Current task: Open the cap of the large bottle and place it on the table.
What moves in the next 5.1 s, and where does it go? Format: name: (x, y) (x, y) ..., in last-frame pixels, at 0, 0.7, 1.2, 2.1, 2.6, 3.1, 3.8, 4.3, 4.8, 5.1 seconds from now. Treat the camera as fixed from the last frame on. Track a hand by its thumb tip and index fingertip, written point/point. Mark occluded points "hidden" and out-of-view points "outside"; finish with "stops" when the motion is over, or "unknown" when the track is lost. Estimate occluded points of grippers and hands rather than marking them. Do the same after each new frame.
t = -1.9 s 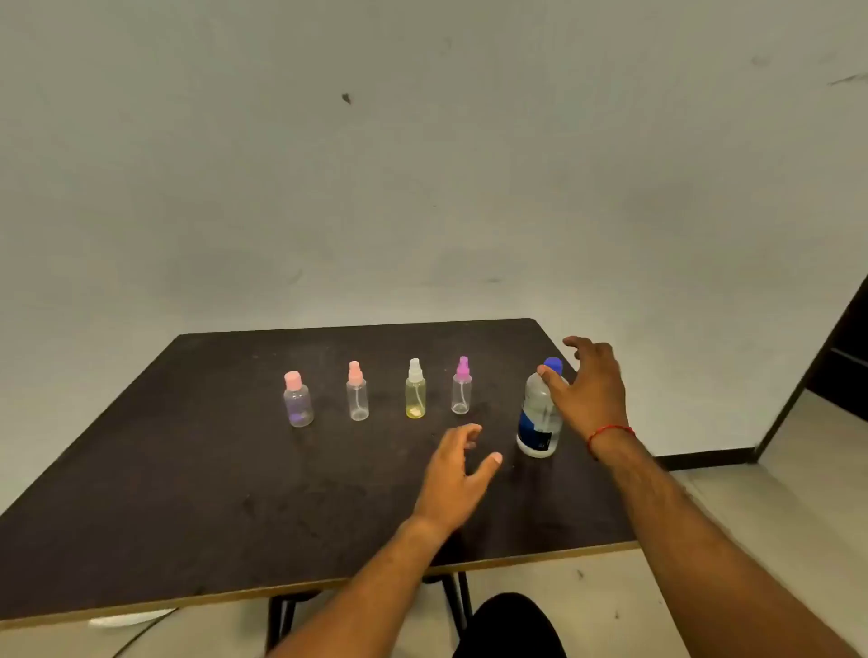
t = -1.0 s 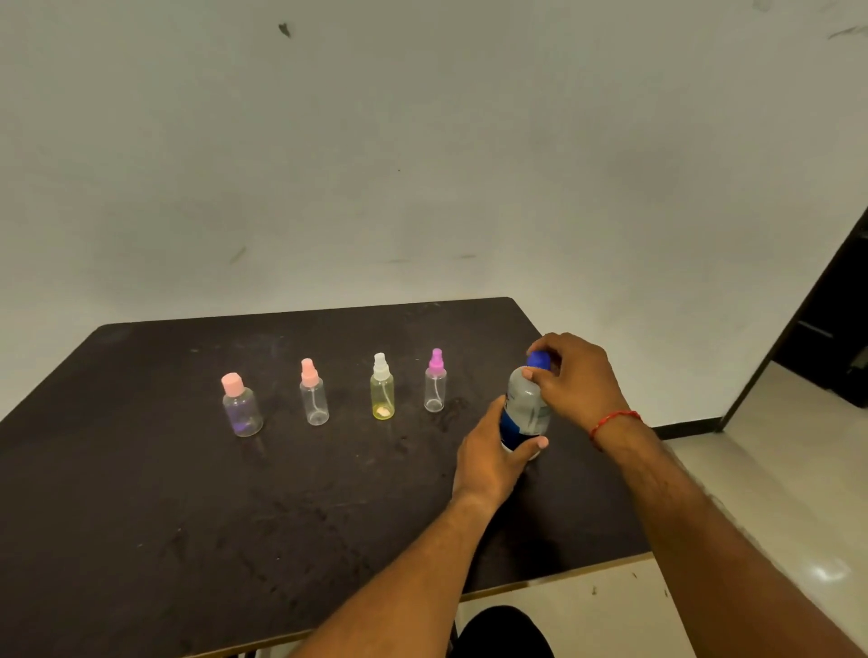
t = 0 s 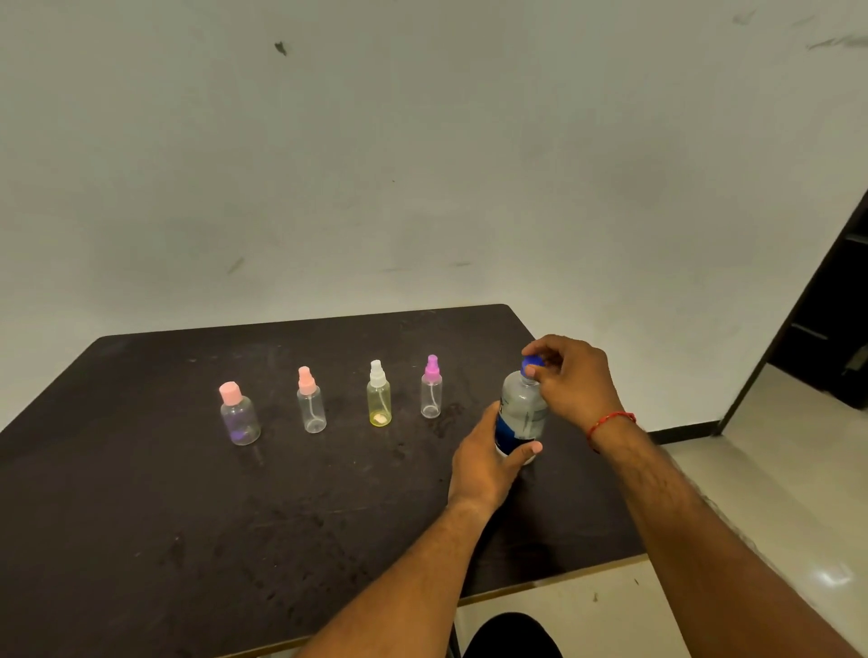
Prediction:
blue bottle cap: (533, 364) (533, 364) (532, 363) (532, 364) (531, 364) (531, 365) (532, 363) (532, 362) (532, 363) (561, 363)
right hand: (526, 368)/(523, 355) (509, 369)/(532, 332) (509, 366)/(539, 331) (508, 366)/(541, 330) (510, 370)/(537, 337) (510, 367)/(541, 335) (527, 375)/(540, 333) (526, 371)/(546, 333) (525, 373)/(538, 337) (556, 368)/(558, 345)

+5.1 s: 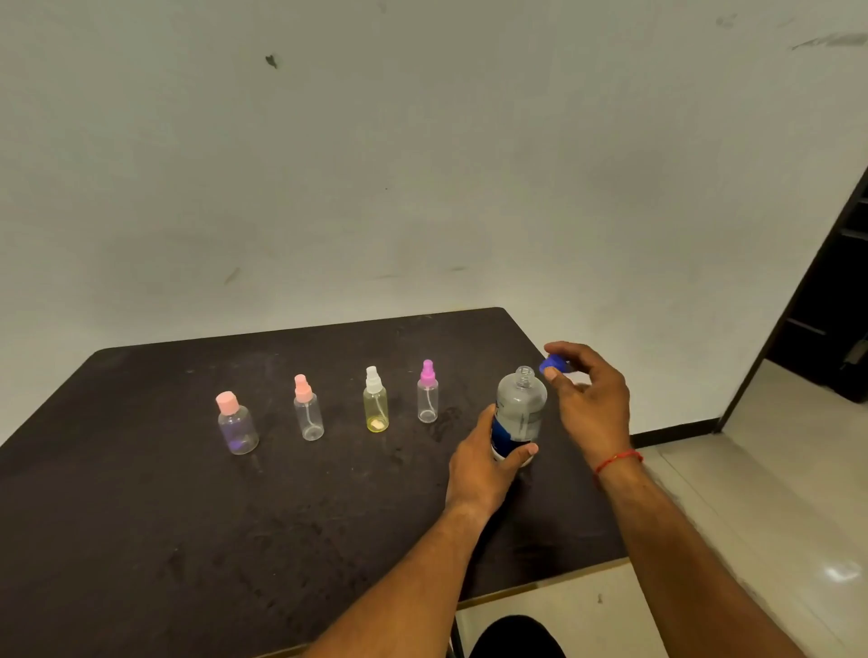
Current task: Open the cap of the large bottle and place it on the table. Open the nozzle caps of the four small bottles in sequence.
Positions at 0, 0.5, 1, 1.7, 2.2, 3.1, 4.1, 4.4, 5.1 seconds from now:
blue bottle cap: (553, 365) (559, 476) (553, 498) stops
purple spray nozzle cap: (427, 370) (427, 370) (427, 370) (427, 370) (428, 370) (419, 387) (413, 405) stops
small clear spray bottle: (427, 402) (427, 402) (427, 402) (427, 402) (424, 403) (412, 423) (405, 440) stops
left hand: (537, 446)/(502, 402) (530, 447)/(491, 402) (492, 465)/(471, 425) (412, 445)/(407, 429) (411, 444)/(408, 430) (418, 445)/(389, 411) (422, 453)/(412, 429) stops
right hand: (549, 370)/(550, 347) (549, 485)/(562, 467) (533, 506)/(541, 479) (426, 435)/(435, 408) (421, 369)/(438, 350) (406, 394)/(414, 392) (403, 418)/(414, 374) (407, 415)/(413, 380) (395, 413)/(418, 379)

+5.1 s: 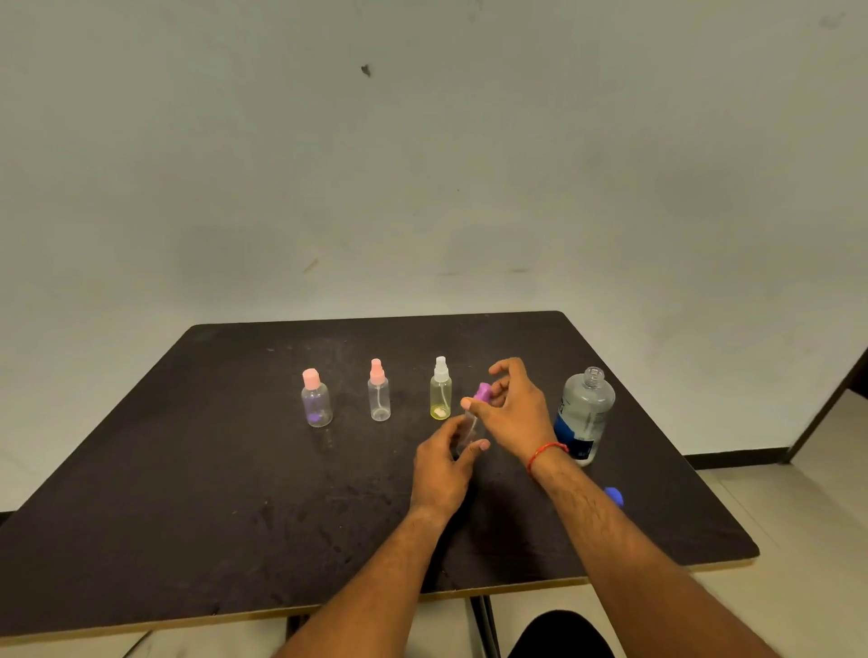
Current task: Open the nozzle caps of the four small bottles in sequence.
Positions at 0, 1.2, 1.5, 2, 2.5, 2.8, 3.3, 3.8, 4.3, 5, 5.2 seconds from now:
purple spray nozzle cap: (483, 393) (482, 395) (483, 393) (485, 393) (496, 390) (533, 373) (525, 438) (518, 421) stops
small clear spray bottle: (467, 429) (469, 427) (468, 427) (469, 429) (473, 431) (473, 424) (485, 406) (492, 389) (494, 388) (494, 379) (494, 379)
left hand: (486, 441)/(473, 416) (487, 442)/(476, 418) (486, 443)/(477, 418) (487, 441)/(477, 417) (488, 445)/(481, 422) (485, 442)/(477, 423) (495, 426)/(484, 411) (502, 405)/(490, 392) (504, 403)/(488, 387) (440, 405)/(430, 398) (429, 413)/(419, 401)
right hand: (466, 400)/(488, 370) (480, 404)/(483, 367) (474, 404)/(486, 373) (474, 402)/(483, 376) (480, 397)/(484, 393) (522, 377)/(516, 365) (514, 440)/(524, 439) (516, 420)/(518, 422) (510, 422)/(513, 412) (463, 397)/(471, 387) (447, 378)/(457, 368)

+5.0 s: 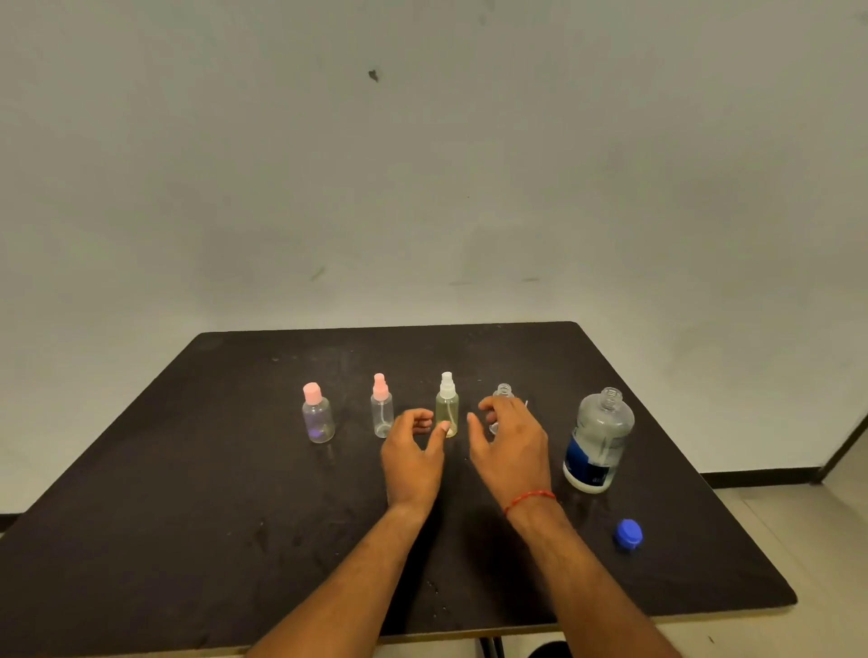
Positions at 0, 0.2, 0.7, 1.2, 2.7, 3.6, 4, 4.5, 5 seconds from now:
small yellowish spray bottle: (446, 414) (446, 414) (433, 423) (428, 433) stops
right hand: (469, 417)/(478, 406) (452, 397)/(464, 385) (429, 395)/(442, 398) (430, 408)/(437, 403) (424, 405)/(451, 371) stops

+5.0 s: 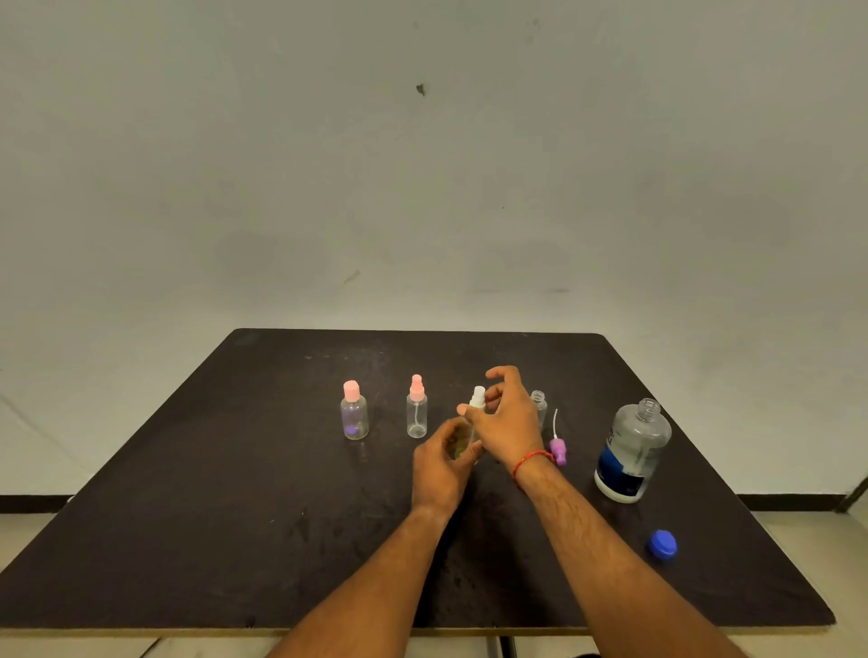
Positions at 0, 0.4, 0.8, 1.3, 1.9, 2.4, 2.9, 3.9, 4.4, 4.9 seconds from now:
white spray nozzle cap: (477, 396) (477, 396) (479, 389) (537, 375) (509, 447) stops
small yellowish spray bottle: (461, 437) (465, 433) (469, 430) (465, 429) (473, 416) (473, 411) stops
left hand: (485, 442)/(478, 426) (484, 443)/(476, 424) (487, 441)/(480, 425) (479, 438)/(466, 416) (483, 429)/(471, 416) (484, 428)/(469, 408) (483, 429)/(469, 408) (478, 429)/(468, 410) (476, 423)/(449, 400) (414, 437)/(409, 432)
right hand: (461, 406)/(485, 374) (469, 405)/(488, 369) (481, 399)/(475, 375) (524, 377)/(533, 364) (503, 444)/(500, 432) (490, 452)/(495, 434) (494, 447)/(493, 439) (494, 445)/(496, 432) (492, 442)/(501, 424) (488, 449)/(489, 443)

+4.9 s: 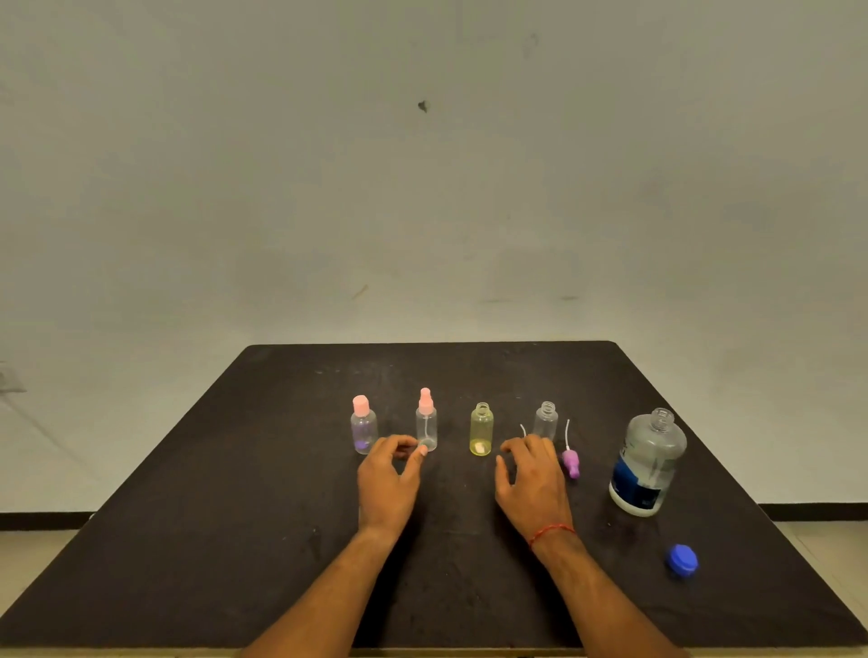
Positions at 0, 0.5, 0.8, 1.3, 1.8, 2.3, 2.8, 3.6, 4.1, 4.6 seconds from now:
pink spray nozzle cap: (426, 400) (426, 400) (426, 397) (411, 413) (415, 424) (418, 420) (420, 419) (421, 420) (422, 416) (480, 410)
small clear spray bottle: (426, 430) (426, 430) (425, 430) (408, 446) (412, 453) (412, 452) (412, 451) (413, 452) (415, 451) (410, 442)
left hand: (424, 450)/(419, 445) (420, 451)/(408, 436) (416, 451)/(400, 428) (420, 452)/(411, 430) (419, 460)/(418, 438) (423, 459)/(420, 436) (425, 457)/(418, 433) (423, 459)/(418, 435) (426, 458)/(418, 436) (421, 454)/(411, 434)
right hand: (499, 462)/(499, 455) (446, 427)/(454, 410) (415, 395)/(429, 384) (404, 417)/(414, 421) (416, 433)/(408, 421) (411, 431)/(412, 398) (411, 425)/(417, 403) (400, 426)/(419, 418) (421, 422)/(418, 421) (470, 412)/(466, 402)

